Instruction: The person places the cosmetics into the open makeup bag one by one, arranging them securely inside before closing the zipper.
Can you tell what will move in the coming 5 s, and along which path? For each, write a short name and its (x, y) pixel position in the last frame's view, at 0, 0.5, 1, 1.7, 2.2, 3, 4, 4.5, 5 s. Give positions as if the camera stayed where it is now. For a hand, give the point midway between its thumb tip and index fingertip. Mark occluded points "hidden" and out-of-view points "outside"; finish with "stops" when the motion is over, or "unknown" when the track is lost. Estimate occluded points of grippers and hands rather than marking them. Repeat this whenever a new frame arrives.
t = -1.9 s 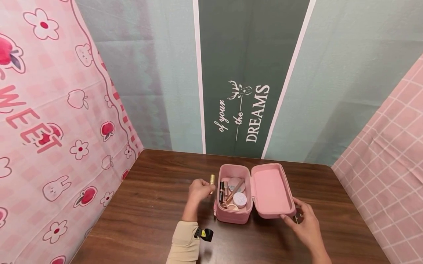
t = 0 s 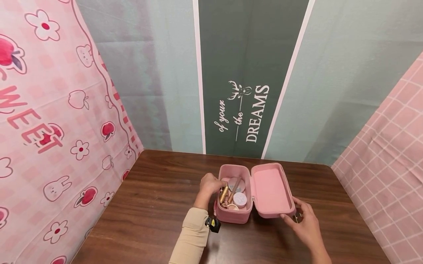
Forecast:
gold cosmetic tube: (224, 194) (224, 194) (224, 194) (223, 199) (225, 203) (225, 203) (226, 205) hidden hidden
left hand: (227, 188) (223, 181) (224, 182) (220, 189) (219, 199) (214, 190) (213, 191) (214, 203) (214, 205)
right hand: (294, 209) (302, 213) (293, 216) (295, 198) (289, 185) (273, 206) (264, 210) (268, 201) (268, 200)

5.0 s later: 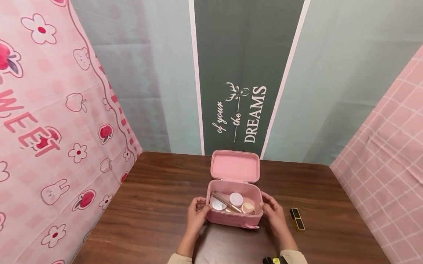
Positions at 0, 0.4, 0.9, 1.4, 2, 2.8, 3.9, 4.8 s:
gold cosmetic tube: hidden hidden hidden (238, 212) (243, 213) (244, 214) (250, 203) (247, 196)
left hand: (212, 206) (212, 194) (213, 192) (215, 204) (220, 211) (201, 173) (196, 189) (197, 203)
right hand: (267, 201) (266, 212) (267, 213) (272, 201) (273, 196) (260, 210) (264, 199) (260, 191)

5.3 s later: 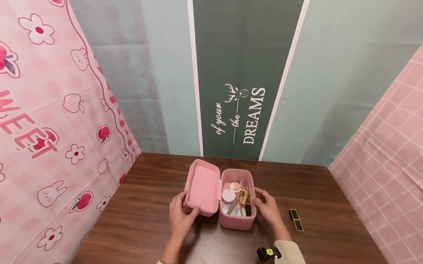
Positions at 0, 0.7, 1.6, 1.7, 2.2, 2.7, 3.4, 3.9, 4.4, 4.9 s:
black lipstick with gold trim: (296, 220) hidden (295, 219) (295, 220) (296, 220) (295, 220) (295, 213) (293, 212) (286, 207) (280, 202)
right hand: (258, 195) (285, 209) (303, 219) (305, 220) (306, 226) (304, 226) (305, 220) (301, 219) (293, 213) (287, 209)

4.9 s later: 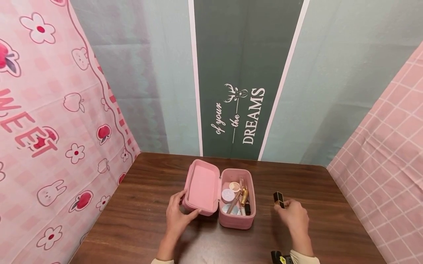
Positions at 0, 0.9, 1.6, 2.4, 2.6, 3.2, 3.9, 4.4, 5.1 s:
black lipstick with gold trim: (280, 201) (263, 194) (252, 190) (238, 196) stops
right hand: (287, 209) (271, 203) (260, 198) (248, 196) (248, 197) (250, 196) (258, 207) (254, 210) (255, 212)

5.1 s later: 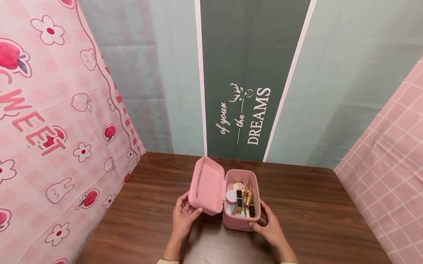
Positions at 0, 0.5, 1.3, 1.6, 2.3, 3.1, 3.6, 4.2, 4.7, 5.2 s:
left hand: (199, 203) (207, 201) (226, 198) (227, 201) (238, 206) (231, 207) (225, 204) (224, 207) (222, 208) (219, 210)
right hand: (260, 214) (260, 213) (260, 215) (263, 219) (264, 219) (270, 214) (256, 190) (240, 191) stops

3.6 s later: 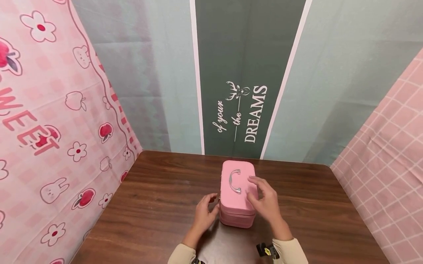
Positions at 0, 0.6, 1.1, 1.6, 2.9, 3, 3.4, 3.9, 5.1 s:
left hand: (222, 202) (221, 206) (219, 207) (216, 209) stops
right hand: (253, 188) (237, 189) (238, 188) (237, 187) (234, 179) stops

